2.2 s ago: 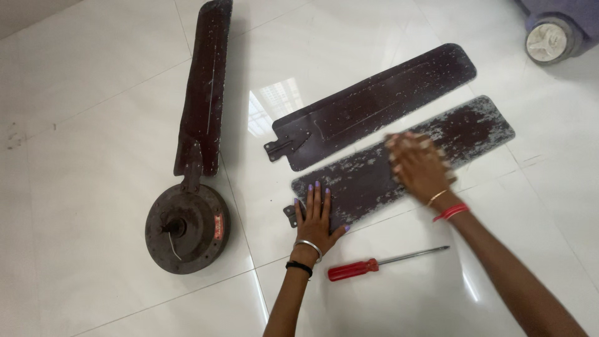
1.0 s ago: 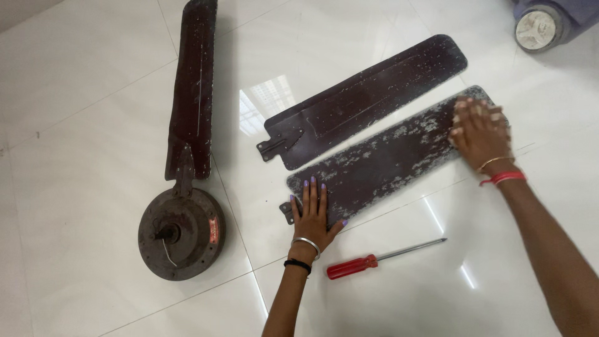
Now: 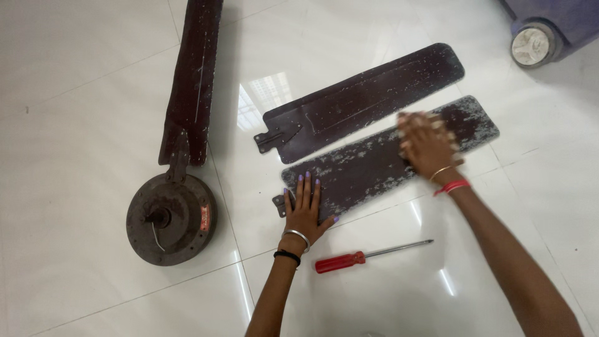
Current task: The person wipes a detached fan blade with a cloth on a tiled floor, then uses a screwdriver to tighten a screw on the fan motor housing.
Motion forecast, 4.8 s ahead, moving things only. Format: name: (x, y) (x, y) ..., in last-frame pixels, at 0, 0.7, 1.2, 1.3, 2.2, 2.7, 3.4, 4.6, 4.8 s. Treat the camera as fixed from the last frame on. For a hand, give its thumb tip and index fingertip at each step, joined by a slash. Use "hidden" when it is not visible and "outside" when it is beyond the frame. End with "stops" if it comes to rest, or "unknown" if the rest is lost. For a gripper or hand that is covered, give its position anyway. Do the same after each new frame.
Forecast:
brown and beige striped cloth: (430, 141) (364, 174) (448, 135) (466, 128) (329, 193) (311, 192) (315, 199) (327, 209) (387, 176)
left hand: (337, 218)/(317, 181) (338, 218)/(317, 181) (339, 221)/(314, 182) (339, 221)/(315, 182) (294, 223)/(279, 196) (285, 219)/(281, 196) (283, 222)/(280, 197) (278, 225)/(278, 198) (278, 226)/(277, 197)
right hand: (405, 143)/(402, 117) (337, 181)/(337, 155) (424, 132)/(426, 109) (445, 123)/(451, 101) (300, 198)/(296, 173) (284, 200)/(278, 177) (288, 210)/(284, 187) (305, 222)/(298, 196) (366, 180)/(362, 156)

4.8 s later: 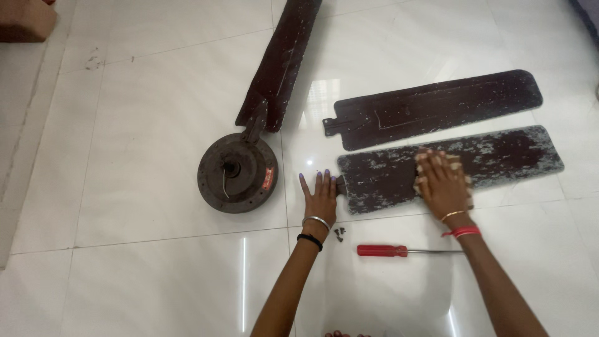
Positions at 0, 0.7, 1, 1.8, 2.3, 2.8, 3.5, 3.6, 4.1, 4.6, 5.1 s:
brown and beige striped cloth: (445, 179) (401, 182) (491, 156) (422, 169) (546, 145) (488, 160) (530, 159) (551, 154) (445, 169) (490, 156) (504, 147)
brown fan blade with heavily chipped paint: (447, 168) (450, 161) (449, 162) (449, 160) (449, 163) (451, 162) (450, 160) (447, 160) (448, 162) (450, 161) (456, 157)
left hand: (328, 202)/(333, 175) (393, 209)/(374, 173) (392, 210)/(377, 175) (391, 214)/(378, 176) (389, 217)/(377, 175) (388, 220)/(379, 175) (386, 219)/(377, 174) (386, 219)/(376, 174) (383, 221)/(376, 175) (383, 219)/(375, 174) (387, 217)/(378, 171)
right hand: (422, 178)/(422, 156) (376, 186)/(375, 161) (468, 153)/(471, 130) (397, 170)/(401, 146) (522, 136)/(531, 116) (466, 150)/(479, 131) (507, 154)/(514, 131) (527, 146)/(541, 127) (420, 162)/(432, 141) (466, 152)/(470, 131) (484, 134)/(500, 120)

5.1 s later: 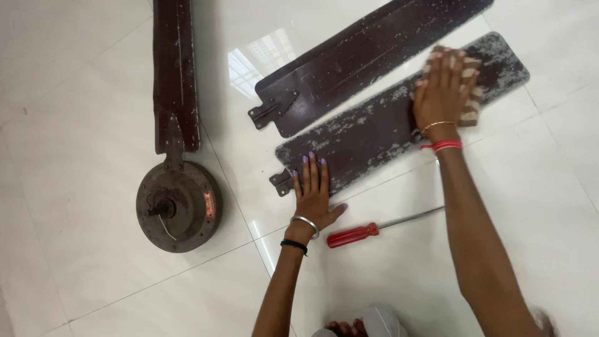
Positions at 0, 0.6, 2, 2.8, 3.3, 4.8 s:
brown and beige striped cloth: (450, 86) (479, 119) (491, 52) (341, 149) (306, 181) (316, 192)
brown fan blade with heavily chipped paint: (400, 118) (396, 120) (389, 118) (383, 131) stops
left hand: (347, 206)/(322, 161) (346, 211)/(322, 163) (338, 195)/(321, 161) (297, 202)/(277, 175) (288, 210)/(279, 188) (301, 210)/(279, 182)
right hand: (425, 78)/(440, 53) (446, 121)/(454, 89) (462, 51)/(470, 21) (313, 159)/(308, 133) (283, 197)/(274, 172) (293, 211)/(282, 186)

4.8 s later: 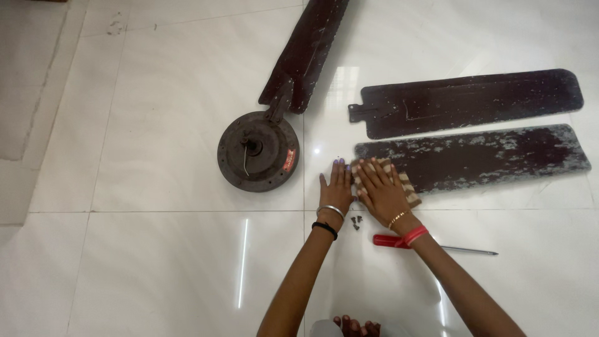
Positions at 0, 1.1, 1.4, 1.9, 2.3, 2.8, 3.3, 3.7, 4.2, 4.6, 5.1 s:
brown and beige striped cloth: (386, 184) (404, 186) (472, 172) (383, 180) (458, 169) (386, 178) (526, 159) (412, 168) (564, 140) (575, 169) (446, 178)
left hand: (356, 199)/(349, 167) (354, 199)/(349, 169) (355, 197)/(350, 168) (354, 195)/(348, 168) (356, 195)/(350, 168) (354, 197)/(348, 168) (353, 189)/(349, 166) (384, 193)/(353, 181) (388, 203)/(349, 180) (383, 201)/(351, 180) (376, 201)/(350, 176)
right hand: (358, 193)/(358, 168) (379, 189)/(380, 164) (448, 164)/(456, 143) (357, 185)/(358, 160) (431, 164)/(438, 142) (363, 183)/(363, 160) (499, 148)/(514, 127) (387, 172)/(385, 149) (538, 133)/(549, 112) (555, 149)/(582, 139) (444, 185)/(435, 174)

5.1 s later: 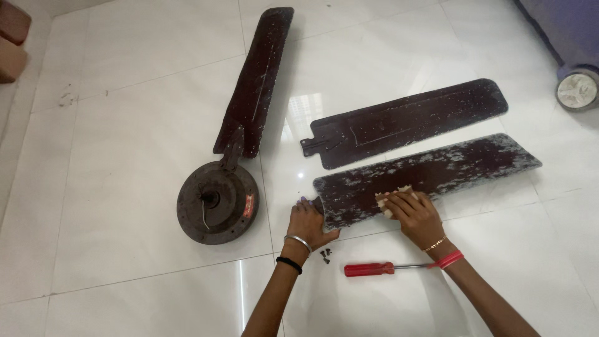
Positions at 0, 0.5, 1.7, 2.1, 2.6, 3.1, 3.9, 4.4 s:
brown and beige striped cloth: (396, 200) (406, 162) (428, 177) (340, 184) (383, 194) (335, 191) (337, 187) (450, 181)
brown fan blade with heavily chipped paint: (424, 180) (431, 186) (414, 186) stops
left hand: (338, 231)/(310, 210) (307, 203)/(310, 207) stops
right hand: (396, 207)/(385, 198) (391, 171)/(388, 166) (413, 175)/(421, 155) (333, 192)/(316, 177) (363, 205)/(352, 187) (313, 206)/(300, 196) (320, 198)/(312, 180) (432, 177)/(439, 155)

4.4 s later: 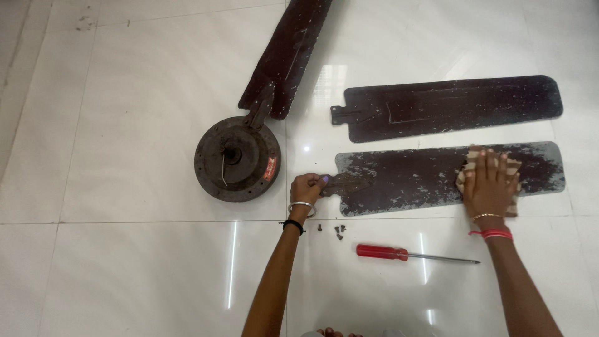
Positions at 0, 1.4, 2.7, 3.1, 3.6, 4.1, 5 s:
brown and beige striped cloth: (490, 178) (441, 178) (420, 180) (548, 164) (406, 171) (558, 157) (522, 161)
brown fan blade with heavily chipped paint: (448, 179) (448, 177) (452, 170) (446, 172) (454, 168) stops
left hand: (326, 179)/(324, 181) (325, 178)/(323, 181) (383, 199)/(380, 172) (375, 200)/(380, 173) stops
right hand: (470, 170)/(483, 148) (430, 179)/(430, 167) (395, 183)/(398, 159) (529, 154)/(541, 137) (389, 171)/(391, 150) (541, 146)/(553, 129) (502, 154)/(511, 135)

